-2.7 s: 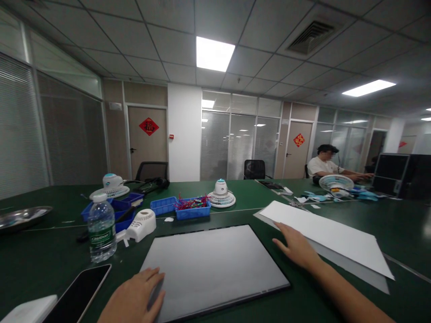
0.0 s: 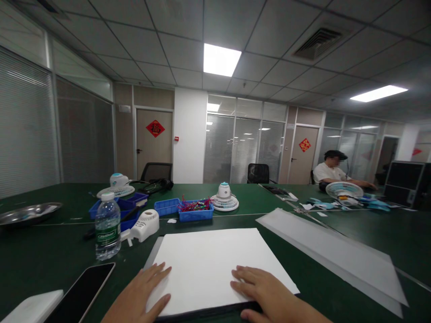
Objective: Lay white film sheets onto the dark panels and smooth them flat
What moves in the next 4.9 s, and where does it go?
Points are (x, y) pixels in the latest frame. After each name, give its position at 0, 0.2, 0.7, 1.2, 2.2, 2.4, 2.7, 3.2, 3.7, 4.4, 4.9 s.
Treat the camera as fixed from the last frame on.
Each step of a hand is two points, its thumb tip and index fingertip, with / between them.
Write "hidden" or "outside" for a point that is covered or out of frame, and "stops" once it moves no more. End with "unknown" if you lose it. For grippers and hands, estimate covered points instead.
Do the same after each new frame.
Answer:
translucent film sheet: (327, 248) (327, 248) (327, 248) (327, 248) (328, 250) (327, 250) (311, 251) (228, 272) (214, 275) (207, 275) (210, 271)
left hand: (169, 296)/(171, 268) (170, 299)/(172, 262) (166, 307)/(172, 264) (166, 296)/(170, 263) (168, 309)/(168, 273) (169, 309)/(169, 272) (169, 313)/(169, 271) (161, 290)/(162, 263) (157, 289)/(161, 262) (154, 283)/(160, 265) (159, 288)/(162, 266)
right hand: outside/(230, 284) outside/(228, 288) outside/(227, 288) (242, 312)/(224, 291) (304, 249)/(302, 245) (304, 249)/(299, 246) (286, 246)/(286, 248) (236, 303)/(229, 298) outside/(221, 295) (248, 321)/(239, 276) (246, 314)/(238, 272)

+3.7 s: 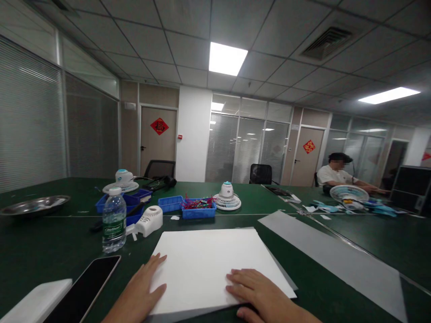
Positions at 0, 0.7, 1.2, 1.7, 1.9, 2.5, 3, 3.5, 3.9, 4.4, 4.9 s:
translucent film sheet: (333, 255) (333, 255) (333, 255) (333, 255) (333, 255) (326, 251) (242, 264) (227, 266) (225, 265) (220, 266) (219, 268)
left hand: (162, 282)/(166, 257) (159, 276)/(165, 259) (164, 280)/(167, 261) (175, 296)/(173, 263) (173, 322)/(178, 268) (171, 316)/(175, 267) (161, 279)/(161, 252) (169, 293)/(166, 257) (167, 296)/(173, 265) (169, 295)/(166, 266) (165, 293)/(161, 264)
right hand: (241, 320)/(225, 291) (251, 317)/(242, 273) (249, 310)/(241, 270) (252, 298)/(245, 264) (276, 251)/(274, 236) (300, 241)/(298, 247) (246, 281)/(242, 280) (239, 322)/(224, 294) (260, 267)/(254, 250) (270, 257)/(272, 248) (267, 257)/(269, 250)

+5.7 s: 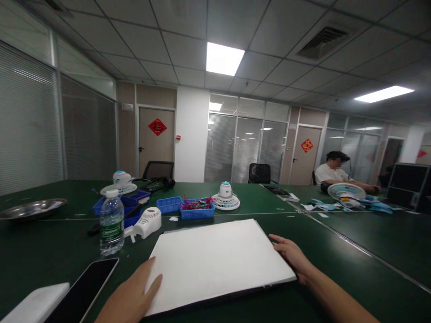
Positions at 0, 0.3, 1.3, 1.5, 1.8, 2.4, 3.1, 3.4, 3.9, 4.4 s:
dark flat panel: (219, 263) (217, 263) (229, 259) (255, 251) (307, 251) (328, 248) (322, 247) (268, 295) (217, 272) (217, 272)
opaque white sheet: (218, 260) (217, 258) (229, 254) (248, 241) hidden hidden (298, 214) (334, 238) stops
translucent film sheet: (218, 260) (217, 258) (229, 254) (247, 241) hidden hidden hidden (336, 233) (336, 233) (336, 242)
left hand: (156, 275)/(154, 260) (140, 275)/(160, 251) (161, 279)/(178, 258) (164, 273)/(172, 246) (162, 274)/(167, 249) (161, 273)/(164, 248) (160, 272)/(161, 247) (156, 258)/(160, 248) (166, 287)/(168, 265) (168, 278)/(164, 259)
right hand: (271, 246)/(268, 235) (279, 249)/(271, 241) (263, 268)/(258, 265) (279, 250)/(272, 245) (309, 243)/(304, 237) (331, 235)/(324, 227) (327, 238)/(317, 223) outside (293, 238)/(291, 230) (303, 243)/(308, 233)

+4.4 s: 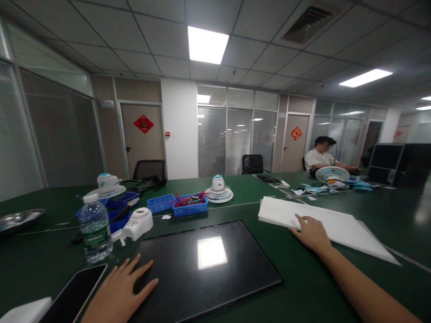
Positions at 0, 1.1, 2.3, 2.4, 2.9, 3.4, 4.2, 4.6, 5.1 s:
translucent film sheet: hidden hidden hidden hidden (315, 230) (242, 258) (199, 272) stops
translucent film sheet: (321, 224) (225, 263) (207, 268) (206, 268) (206, 268) (206, 268) hidden hidden hidden
left hand: (156, 281)/(151, 262) (143, 280)/(151, 258) (148, 281)/(152, 266) (147, 281)/(151, 266) (146, 282)/(150, 268) (145, 278)/(150, 266) (142, 275)/(146, 261) (142, 280)/(147, 263) (142, 279)/(147, 265)
right hand: (292, 228)/(297, 218) (220, 316)/(218, 293) (255, 243)/(248, 232) (272, 233)/(268, 219) (289, 229)/(288, 233) (230, 289)/(228, 285) (233, 275)/(230, 270) (231, 284)/(228, 268) (232, 290)/(227, 266)

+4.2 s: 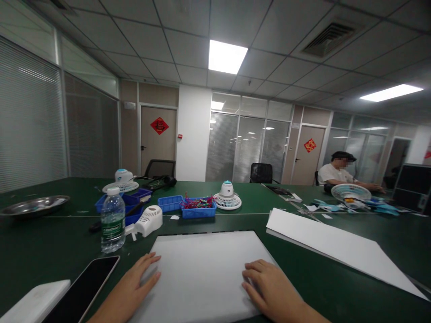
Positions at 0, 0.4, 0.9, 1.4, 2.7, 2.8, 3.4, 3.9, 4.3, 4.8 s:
opaque white sheet: (335, 243) (335, 243) (335, 243) (337, 244) (234, 274) (234, 273) (220, 276) (215, 276) stops
translucent film sheet: hidden hidden hidden hidden (337, 247) (337, 247) (337, 247) (339, 249) (309, 262) (238, 272)
translucent film sheet: (210, 276) (211, 276) (212, 276) (160, 261) (160, 261) (160, 261) hidden hidden hidden hidden
left hand: (157, 271)/(160, 257) (156, 276)/(160, 259) (156, 274)/(160, 261) (157, 274)/(160, 263) (161, 276)/(163, 261) (161, 275)/(163, 261) (150, 283)/(163, 263) (160, 281)/(162, 264) (160, 281)/(161, 264) (161, 278)/(159, 257)
right hand: (246, 285)/(242, 280) (244, 294)/(239, 277) (244, 300)/(239, 275) (300, 247)/(301, 239) (257, 267)/(254, 263) (259, 265)/(257, 266) (266, 259)/(258, 248) (303, 245)/(303, 248) (271, 248)/(272, 253) (241, 318)/(227, 285)

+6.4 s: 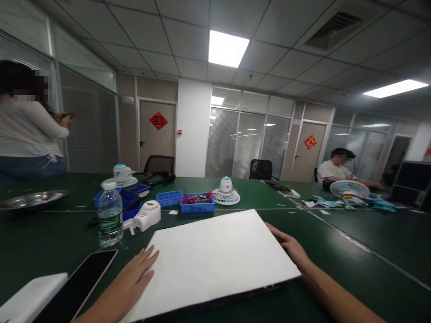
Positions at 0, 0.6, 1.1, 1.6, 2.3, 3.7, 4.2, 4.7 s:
dark flat panel: (214, 264) (217, 256) (226, 247) (226, 256) (303, 258) (340, 239) (336, 240) (227, 281)
opaque white sheet: (213, 259) (218, 252) (225, 240) (224, 250) hidden hidden hidden (331, 229)
translucent film sheet: (213, 259) (225, 250) (227, 240) (224, 251) hidden hidden hidden (331, 226)
left hand: (152, 271)/(159, 252) (148, 258)/(160, 253) (153, 265)/(163, 250) (156, 271)/(169, 260) (153, 265)/(162, 250) (151, 265)/(157, 250) (154, 263)/(159, 250) (152, 254)/(159, 247)
right hand: (273, 245)/(261, 228) (277, 247)/(272, 235) (287, 234)/(291, 221) (265, 264)/(256, 260) (324, 258)/(315, 246) (353, 228)/(348, 222) (347, 224)/(343, 217) outside/(250, 312)

